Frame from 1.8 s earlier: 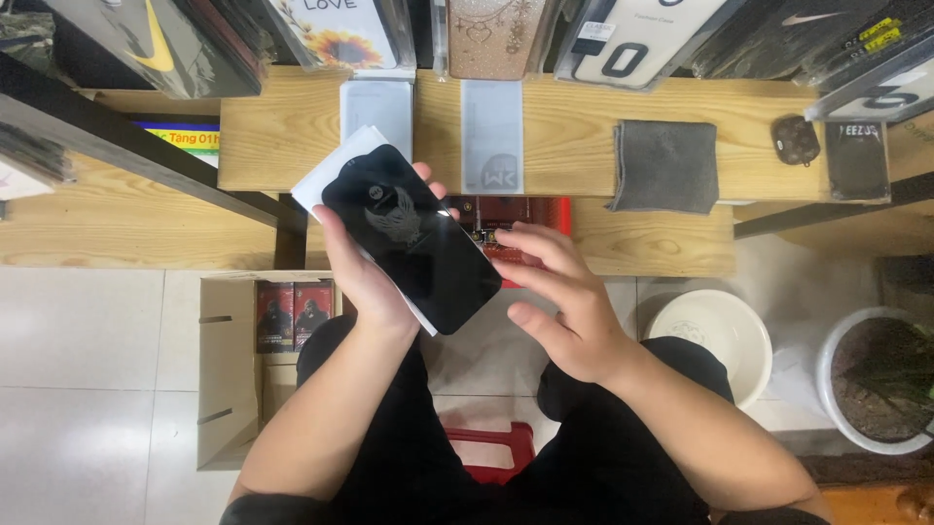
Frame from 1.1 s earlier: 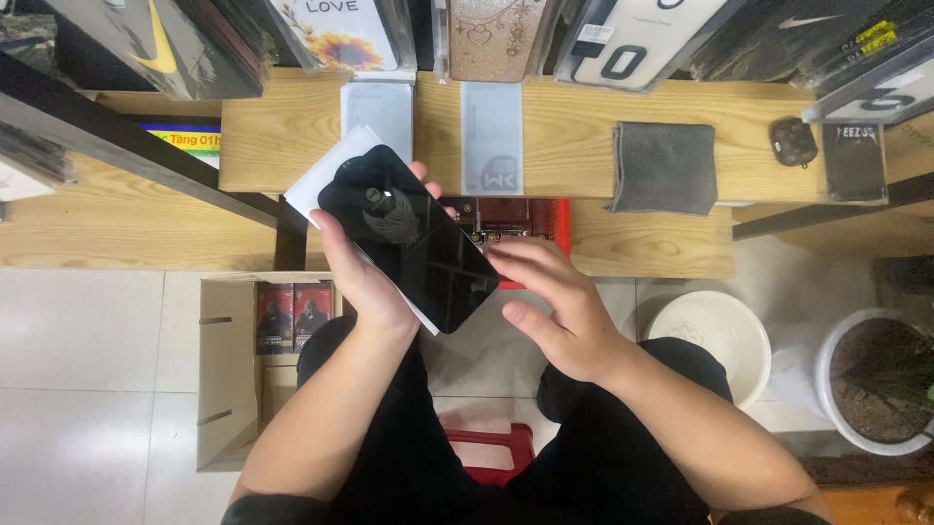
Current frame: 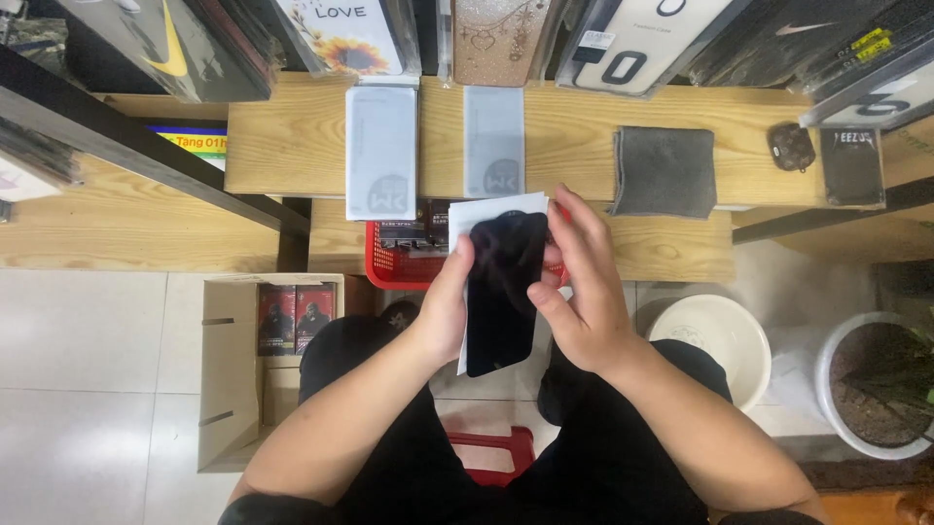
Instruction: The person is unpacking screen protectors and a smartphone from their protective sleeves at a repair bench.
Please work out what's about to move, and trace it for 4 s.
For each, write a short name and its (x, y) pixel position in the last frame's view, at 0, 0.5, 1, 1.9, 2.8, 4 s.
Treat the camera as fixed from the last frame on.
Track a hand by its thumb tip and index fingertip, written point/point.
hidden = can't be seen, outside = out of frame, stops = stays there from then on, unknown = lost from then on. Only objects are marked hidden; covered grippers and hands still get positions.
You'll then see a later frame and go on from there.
black glass screen protector: (504, 292) (459, 255) (503, 292) (530, 286) (604, 272) (609, 280)
white protective sleeves: (467, 241) (414, 197) (477, 285) (506, 263) (494, 245) (518, 255)
left hand: (467, 223)/(541, 229) (418, 191)/(474, 197) (507, 233)/(511, 196) (560, 294)/(527, 197) (498, 222)/(501, 227) (519, 258)/(510, 266)
right hand: (533, 281)/(548, 207) (476, 414)/(451, 359) (509, 361)/(481, 298) (547, 263)/(534, 199) (701, 228)/(557, 236) (664, 330)/(623, 212)

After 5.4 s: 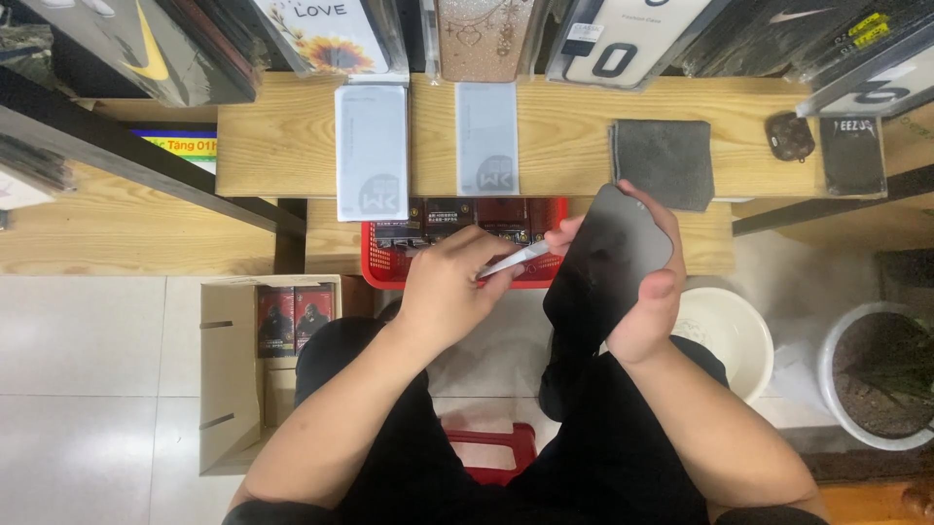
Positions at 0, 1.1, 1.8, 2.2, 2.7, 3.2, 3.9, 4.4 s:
black glass screen protector: (601, 273) (634, 227) (625, 224) (616, 228) (606, 230) (582, 239) (539, 226) (557, 244)
white protective sleeves: (511, 261) (512, 275) (509, 277) (516, 277) (523, 276) (508, 293) (487, 317) (504, 340)
left hand: (508, 264)/(517, 253) (518, 265)/(515, 269) (522, 267)/(527, 261) (516, 272)/(527, 262) (529, 272)/(533, 260) (531, 269)/(535, 263) (506, 245)/(515, 245) (520, 253)/(533, 270)
right hand: (678, 285)/(622, 188) (728, 198)/(699, 154) (708, 193)/(686, 167) (683, 202)/(687, 174) (660, 211)/(685, 178) (617, 211)/(660, 181) (581, 223)/(587, 184) (605, 210)/(569, 189)

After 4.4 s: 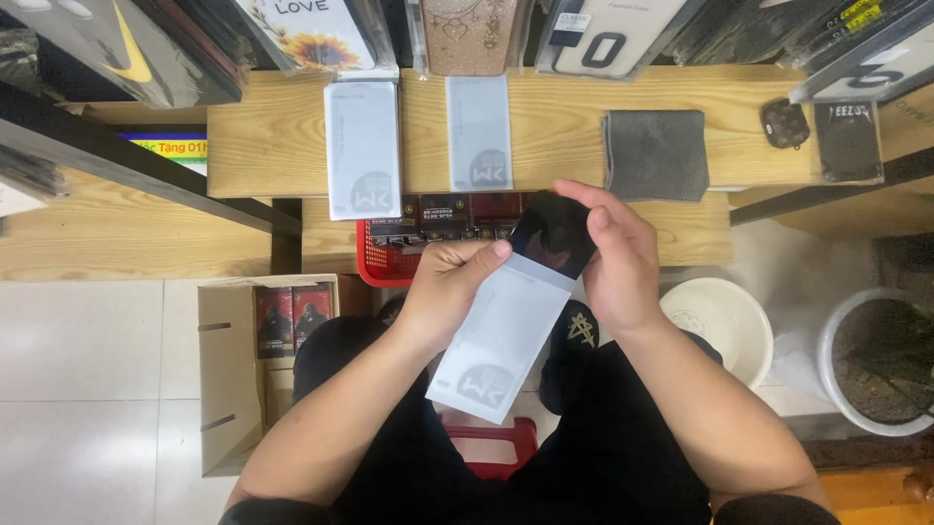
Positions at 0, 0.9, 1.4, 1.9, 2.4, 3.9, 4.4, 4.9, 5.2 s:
white protective sleeves: (499, 335) (492, 308) (509, 285) (507, 286) (499, 291) (467, 270) (495, 289) (517, 267) (462, 219)
left hand: (514, 248)/(527, 265) (483, 222)/(500, 226) (527, 262)/(524, 240) (524, 260)/(519, 243) (519, 261)/(514, 243) (449, 207)/(456, 212) (499, 240)/(501, 241) (522, 272)/(516, 230) (456, 216)/(436, 154)
right hand: (597, 203)/(561, 182) (511, 273)/(514, 232) (531, 251)/(541, 214) (528, 251)/(541, 219) (528, 253)/(531, 230) (469, 317)/(464, 308) (513, 258)/(499, 258) (548, 224)/(537, 235) (572, 193)/(578, 189)

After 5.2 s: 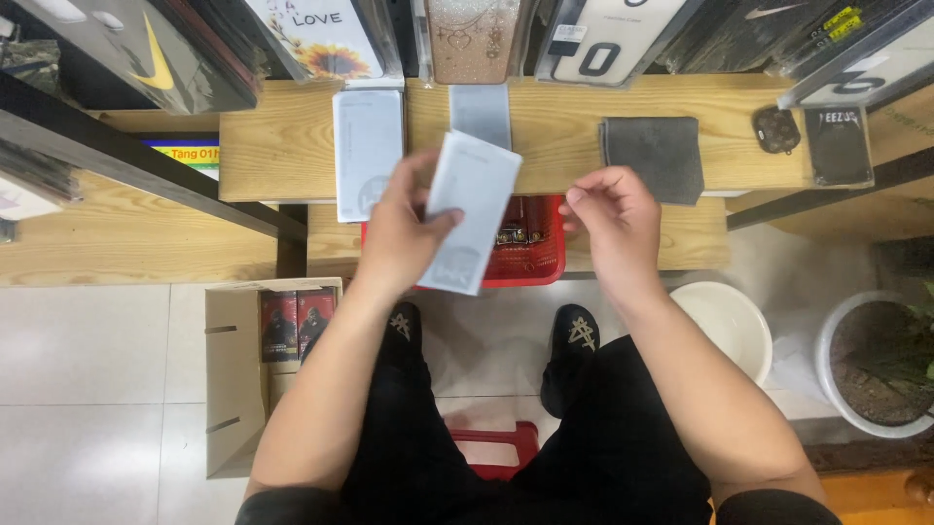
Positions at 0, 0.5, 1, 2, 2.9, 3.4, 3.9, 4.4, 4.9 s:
white protective sleeves: (467, 213) (369, 153) stops
white protective sleeves: (480, 117) (480, 117) (480, 117) (493, 143) (465, 262) (481, 296) (487, 307) (471, 307) (551, 388)
black glass screen protector: hidden hidden hidden hidden hidden hidden (483, 215) (461, 204) (586, 307)
left hand: (460, 215)/(441, 157) (348, 149)/(346, 132) (403, 172)/(354, 127) (493, 210)/(503, 177) (410, 227)/(507, 222) (418, 267)/(547, 284) (433, 266)/(554, 295) (411, 265)/(534, 278) (531, 365)/(604, 385)
right hand: (571, 193)/(577, 189) (535, 230)/(535, 226) (535, 227)/(534, 224) (523, 191)/(533, 170) (489, 316)/(489, 347) (478, 355)/(485, 368) (486, 342)/(482, 347) (550, 300)/(537, 289) (644, 336)/(556, 260)

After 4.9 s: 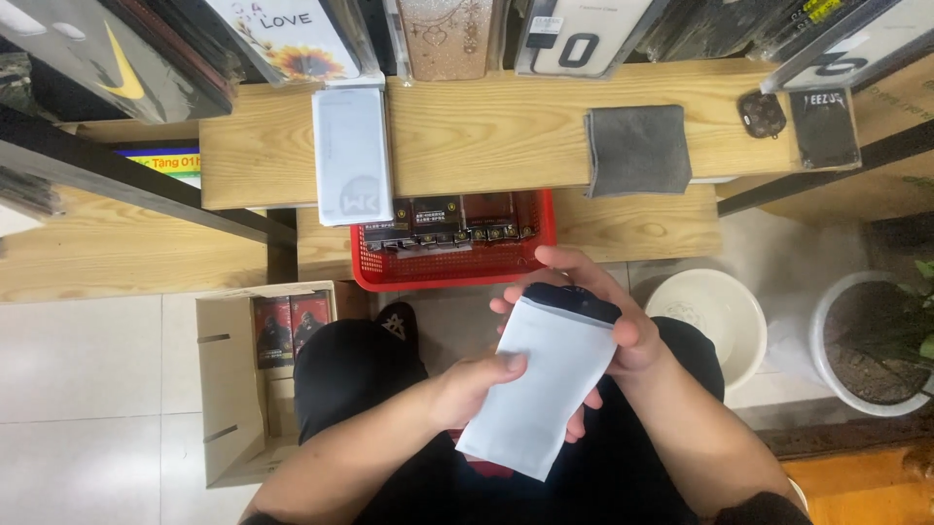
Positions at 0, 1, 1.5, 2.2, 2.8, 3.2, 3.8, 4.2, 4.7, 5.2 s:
white protective sleeves: (537, 386) (542, 394) (543, 401) (544, 381) (540, 377) (550, 393) (546, 411) (543, 421) (550, 421) (538, 418)
black glass screen protector: (572, 302) (578, 303) (579, 309) (589, 301) (602, 280) (625, 280) (653, 257) (636, 269) (631, 272) (600, 288)
left hand: (520, 363)/(595, 379) (525, 355)/(598, 390) (513, 355)/(601, 388) (530, 361)/(588, 378) (530, 333)/(581, 382) (549, 373)/(593, 392) (558, 369)/(584, 359) (562, 366)/(590, 358) (553, 395)/(626, 384) (544, 379)/(605, 390)
right hand: (630, 330)/(540, 255) (641, 322)/(559, 255) (636, 337)/(552, 260) (607, 278)/(574, 274) (623, 237)/(624, 244) (713, 224)/(633, 202) (765, 196)/(678, 177) (741, 203)/(643, 196) (717, 200)/(634, 206) (668, 223)/(592, 242)

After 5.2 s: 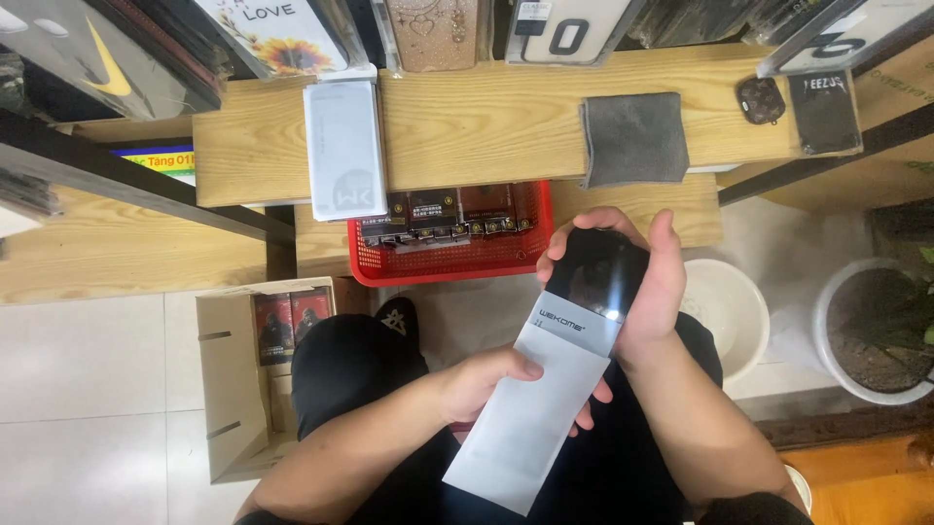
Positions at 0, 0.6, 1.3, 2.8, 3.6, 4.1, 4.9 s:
white protective sleeves: (531, 411) (531, 408) (536, 416) (520, 407) (491, 357) (472, 342) (429, 313)
black glass screen protector: (594, 280) (583, 287) (604, 280) (570, 314) (507, 335) (494, 319) (435, 285)
left hand: (539, 372)/(602, 382) (530, 358)/(606, 379) (537, 371)/(603, 363) (506, 294)/(598, 337) (463, 267)/(548, 286) (447, 263)/(515, 255) (373, 225)/(451, 217)
right hand: (662, 213)/(585, 233) (650, 231)/(560, 242) (694, 204)/(598, 211) (663, 211)/(580, 218) (570, 273)/(528, 226) (518, 298)/(509, 222) (464, 399)/(430, 337)

